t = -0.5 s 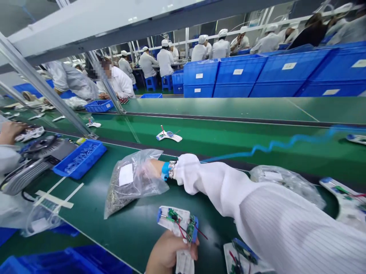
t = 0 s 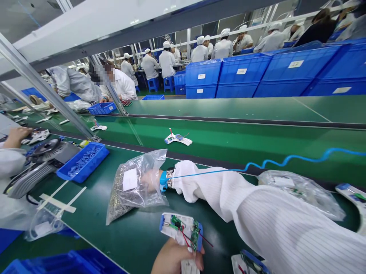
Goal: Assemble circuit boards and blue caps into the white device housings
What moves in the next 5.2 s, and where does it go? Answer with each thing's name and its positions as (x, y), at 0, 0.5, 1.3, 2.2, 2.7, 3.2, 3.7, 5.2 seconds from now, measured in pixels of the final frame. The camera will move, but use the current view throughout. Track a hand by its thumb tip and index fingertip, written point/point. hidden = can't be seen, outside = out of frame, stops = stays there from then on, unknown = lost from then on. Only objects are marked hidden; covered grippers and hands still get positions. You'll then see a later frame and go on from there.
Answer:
white housing with circuit boards and blue caps: (183, 234) (185, 234) (183, 237) (177, 227) (233, 246) (267, 250) (329, 258) outside
left hand: (194, 254)/(201, 253) (194, 251)/(202, 249) (195, 252)/(202, 252) (200, 243)/(198, 235) outside/(268, 257) outside/(296, 253) outside outside

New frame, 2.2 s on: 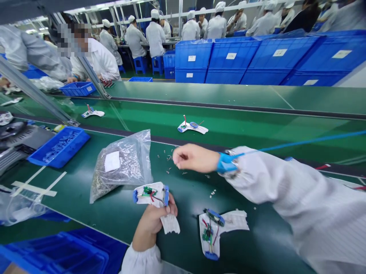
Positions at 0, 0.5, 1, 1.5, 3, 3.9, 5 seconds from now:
white housing with circuit boards and blue caps: (156, 199) (198, 206) (222, 205) (260, 204) (273, 213) (246, 179) (297, 193)
white housing with circuit boards and blue caps: (192, 127) (192, 127) (192, 127) (192, 127) (192, 127) (271, 181) (325, 228)
left hand: (174, 209)/(174, 204) (232, 220)/(223, 211) (258, 215)/(242, 206) (302, 216)/(295, 204) (315, 235)/(313, 241) (272, 192)/(264, 194) (296, 239)/(331, 249)
right hand: (177, 168)/(176, 168) (232, 221)/(230, 223) (256, 217)/(266, 234) (294, 244)/(304, 257) outside (307, 189)/(294, 177) (296, 153)/(286, 155)

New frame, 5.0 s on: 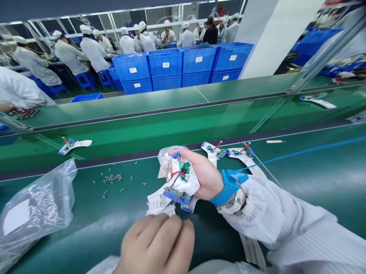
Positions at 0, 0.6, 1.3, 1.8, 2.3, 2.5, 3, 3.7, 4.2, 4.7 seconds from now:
white housing with circuit boards and blue caps: (180, 183) (183, 193) (176, 206) (173, 202) (167, 204) (172, 207) (171, 209) (178, 203) (180, 203) (180, 213)
left hand: (173, 224)/(187, 222) (168, 200)/(177, 191) (169, 208)/(160, 190) (165, 201)/(156, 184) (156, 190)/(148, 182) (147, 186)/(148, 180) (146, 181)/(153, 181) (167, 201)/(164, 180) (168, 200)/(166, 181) (174, 202)/(173, 186)
right hand: (176, 151)/(172, 154) (172, 161)/(171, 168) (164, 203)/(172, 210) (171, 189)/(168, 194) (171, 183)/(170, 191) (169, 183)/(168, 190) (172, 187)/(176, 198) (171, 188)/(182, 204) (175, 189)/(186, 202) (178, 195)/(192, 200)

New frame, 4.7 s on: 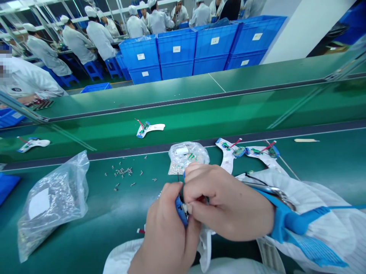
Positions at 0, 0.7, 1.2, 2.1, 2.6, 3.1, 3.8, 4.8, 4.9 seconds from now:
white housing with circuit boards and blue caps: (200, 225) (298, 98) stops
white housing with circuit boards and blue caps: (150, 129) (162, 129) (160, 129) (165, 169) (171, 179) (173, 226) (177, 174) (183, 210) (184, 204)
left hand: (189, 206)/(188, 189) (196, 214)/(193, 185) (177, 191)/(175, 179) (158, 189)/(153, 176) (150, 192)/(143, 175) unknown
right hand: (195, 202)/(214, 212) (176, 124)/(178, 121) (168, 136)/(171, 137) (185, 177)/(169, 165) (187, 190)/(171, 175) (194, 185)/(174, 187) (197, 182)/(181, 167) (191, 163)/(188, 164) (193, 168)/(186, 165)

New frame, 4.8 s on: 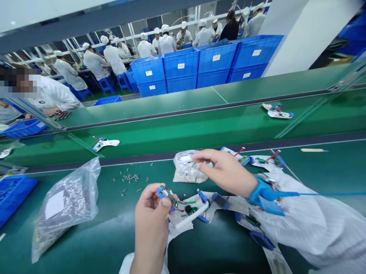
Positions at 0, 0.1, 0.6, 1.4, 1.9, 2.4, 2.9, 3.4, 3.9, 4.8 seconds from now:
white housing with circuit boards and blue caps: (188, 212) (188, 207) (180, 204) (199, 218) (202, 226) (184, 206) (125, 226) (91, 236) (92, 212) (153, 185)
left hand: (173, 194)/(166, 188) (167, 187)/(164, 185) (163, 181)/(165, 185) (184, 208)/(178, 186) (190, 212)/(182, 188) (194, 227)/(172, 188) (141, 253)/(144, 256) (114, 243)/(114, 238) (126, 214)/(121, 207) (185, 210)/(175, 193)
right hand: (195, 169)/(192, 170) (197, 174)/(190, 171) (185, 205)/(176, 213) (192, 198)/(208, 215) (190, 207)/(218, 217) (180, 191)/(194, 206) (139, 190)/(138, 193) (131, 194)/(131, 189) (128, 193)/(122, 197) (186, 201)/(187, 212)

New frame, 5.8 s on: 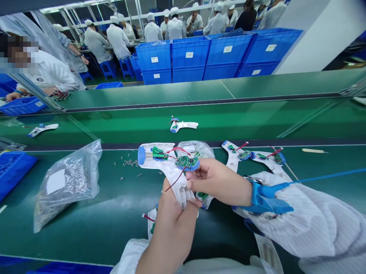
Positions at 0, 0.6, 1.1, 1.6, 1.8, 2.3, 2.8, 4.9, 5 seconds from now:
white housing with circuit boards and blue caps: (170, 165) (186, 163) (222, 131) (243, 114) (243, 114) (243, 114) hidden hidden hidden
white housing with circuit boards and blue caps: (184, 126) (184, 126) (184, 126) (196, 114) (159, 124) (105, 220) (98, 226) (63, 271) (67, 260)
left hand: (196, 201)/(186, 172) (206, 204)/(198, 174) (208, 190)/(196, 166) (194, 211)/(198, 193) (183, 194)/(181, 179) (123, 203)/(123, 197) (115, 209)/(117, 205) (71, 250)/(76, 242) (81, 232)/(80, 229)
right hand: (184, 188)/(190, 181) (198, 187)/(197, 186) unknown

